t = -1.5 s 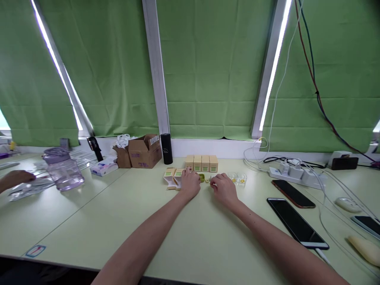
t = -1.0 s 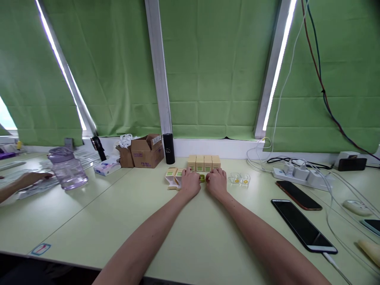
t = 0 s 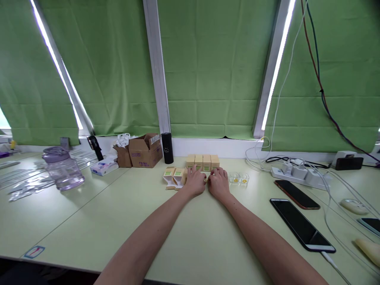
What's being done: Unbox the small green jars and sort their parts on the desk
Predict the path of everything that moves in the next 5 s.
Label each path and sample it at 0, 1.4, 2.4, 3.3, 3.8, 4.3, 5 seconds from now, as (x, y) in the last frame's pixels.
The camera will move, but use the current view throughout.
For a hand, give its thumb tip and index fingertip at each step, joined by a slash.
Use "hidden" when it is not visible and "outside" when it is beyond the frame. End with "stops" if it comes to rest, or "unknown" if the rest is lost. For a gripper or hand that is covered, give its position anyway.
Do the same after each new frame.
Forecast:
left hand: (204, 182)/(205, 181) (190, 182)/(196, 174) (187, 177)/(194, 169) (195, 193)/(199, 194) stops
right hand: (211, 181)/(209, 181) (206, 196)/(204, 197) (206, 196)/(205, 197) (217, 176)/(216, 177) (238, 167)/(237, 165) (238, 165)/(239, 165) (220, 169)/(217, 163)

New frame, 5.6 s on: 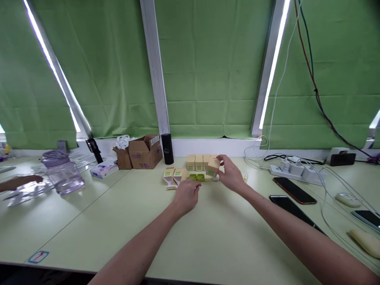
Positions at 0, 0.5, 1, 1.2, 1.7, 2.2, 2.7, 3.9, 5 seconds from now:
small tan carton with green label: (213, 166) (208, 191) (208, 191) (209, 191) (207, 190) (208, 190) (208, 189) (213, 186) (214, 187)
left hand: (198, 188)/(201, 188) (199, 192)/(203, 184) (199, 192)/(203, 184) (198, 192)/(203, 187) (199, 189)/(200, 185) (203, 197)/(201, 177) (207, 194)/(204, 184) (208, 194)/(213, 184) (207, 197)/(210, 187)
right hand: (219, 170)/(217, 158) (215, 198)/(214, 180) (216, 195)/(216, 196) (217, 193)/(216, 195) (221, 187)/(218, 186) (222, 189)/(218, 186) (221, 187)/(218, 182) (215, 193)/(218, 176) (222, 183)/(222, 176)

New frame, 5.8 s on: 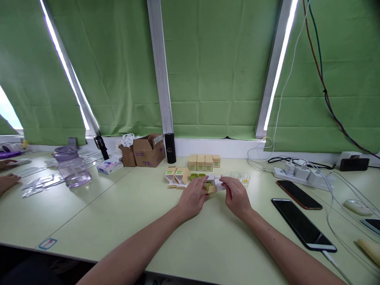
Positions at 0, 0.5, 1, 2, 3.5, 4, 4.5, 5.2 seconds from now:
small tan carton with green label: (213, 187) (211, 186) (210, 188) (211, 191) (201, 178) (204, 179) (212, 183) (214, 179)
green jar lid with white insert: (208, 186) (208, 187) (209, 187) (215, 190) (219, 192) stops
left hand: (207, 195)/(209, 177) (206, 195)/(207, 176) (204, 195)/(207, 177) (208, 200)/(214, 183) (202, 181)/(195, 170) (199, 179)/(202, 176) (204, 181)/(206, 176) (211, 190)/(209, 176)
right hand: (227, 187)/(219, 181) (222, 187)/(215, 183) (218, 193)/(212, 186) (217, 190)/(215, 192) (221, 187)/(222, 190) (218, 186)/(216, 185) (216, 185)/(216, 184) (219, 181)/(218, 180)

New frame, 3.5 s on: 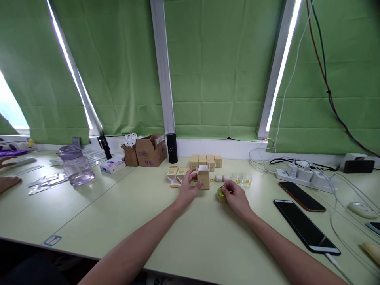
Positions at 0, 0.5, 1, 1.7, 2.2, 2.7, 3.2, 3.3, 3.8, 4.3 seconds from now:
small tan carton with green label: (203, 178) (206, 179) (213, 183) (215, 178) (214, 178) (216, 178) (216, 178) (216, 178) (216, 183) (214, 183)
left hand: (203, 181)/(197, 170) (201, 179)/(204, 176) (206, 181)/(208, 176) (212, 190)/(211, 176) (212, 192)/(211, 176) (214, 191)/(212, 177) (212, 187)/(213, 177) (214, 188)/(212, 176) (216, 189)/(214, 182) (212, 187)/(212, 180)
right hand: (222, 187)/(223, 190) (219, 187)/(217, 185) (218, 186)/(217, 185) (221, 182)/(220, 180) (218, 183)/(219, 181) (221, 180)/(220, 181) (222, 179)/(223, 180) (221, 180)/(222, 179) (221, 180)/(224, 179) (220, 183)/(220, 189)

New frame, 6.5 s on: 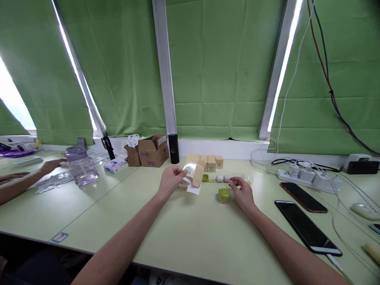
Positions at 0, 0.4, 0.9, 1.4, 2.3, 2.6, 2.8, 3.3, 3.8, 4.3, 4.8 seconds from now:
small tan carton with green label: (194, 173) (180, 195) stops
green jar lid with white insert: (224, 192) (224, 192) (224, 192) (224, 192) (219, 183) (220, 183) (222, 182) (222, 183) (219, 182) stops
clear jar base: (224, 199) (224, 199) (224, 199) (224, 199) (220, 188) (221, 187) (224, 188) (225, 187) (224, 184) stops
left hand: (188, 171)/(184, 177) (174, 190)/(170, 198) (173, 188)/(167, 198) (213, 194)/(213, 185) (218, 185)/(215, 179) (214, 182)/(216, 180) (215, 184)/(217, 180) (215, 185)/(218, 183) (214, 180)/(215, 179) stops
right hand: (230, 182)/(230, 180) (230, 182)/(229, 181) (230, 184)/(228, 182) (229, 186)/(227, 184) (221, 185)/(222, 182) (225, 183)/(222, 183) (228, 180)/(222, 184) (228, 180)/(222, 185) (225, 183)/(226, 177) (220, 189)/(226, 174) (221, 189)/(225, 175)

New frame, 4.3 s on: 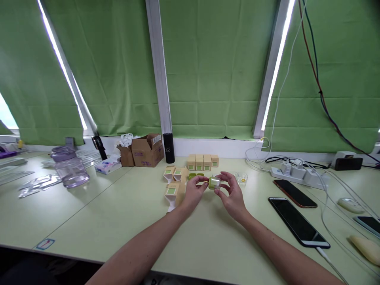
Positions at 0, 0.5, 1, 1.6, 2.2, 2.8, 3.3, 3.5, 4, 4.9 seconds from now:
green jar lid with white insert: (213, 183) (213, 184) (213, 187) (211, 186) (203, 178) (203, 179) (204, 180) (204, 180) (206, 182) (217, 182)
clear jar base: (217, 184) (217, 184) (216, 185) (215, 183) (221, 176) (243, 183) (244, 183) (243, 183) (246, 185) (246, 185)
left hand: (209, 183)/(209, 181) (210, 181)/(209, 181) (209, 185)/(211, 186) (207, 182)/(208, 184) (200, 174)/(198, 178) (199, 176)/(199, 179) (201, 176)/(199, 180) (201, 177)/(200, 180) (203, 179)/(202, 182) (203, 177)/(204, 186)
right hand: (215, 189)/(221, 173) (216, 188)/(220, 174) (214, 193)/(215, 177) (215, 194)/(216, 177) (226, 184)/(221, 185) (252, 183)/(248, 184) (253, 186)/(250, 185) (249, 182)/(246, 175) (220, 190)/(213, 180) (219, 183)/(218, 179)

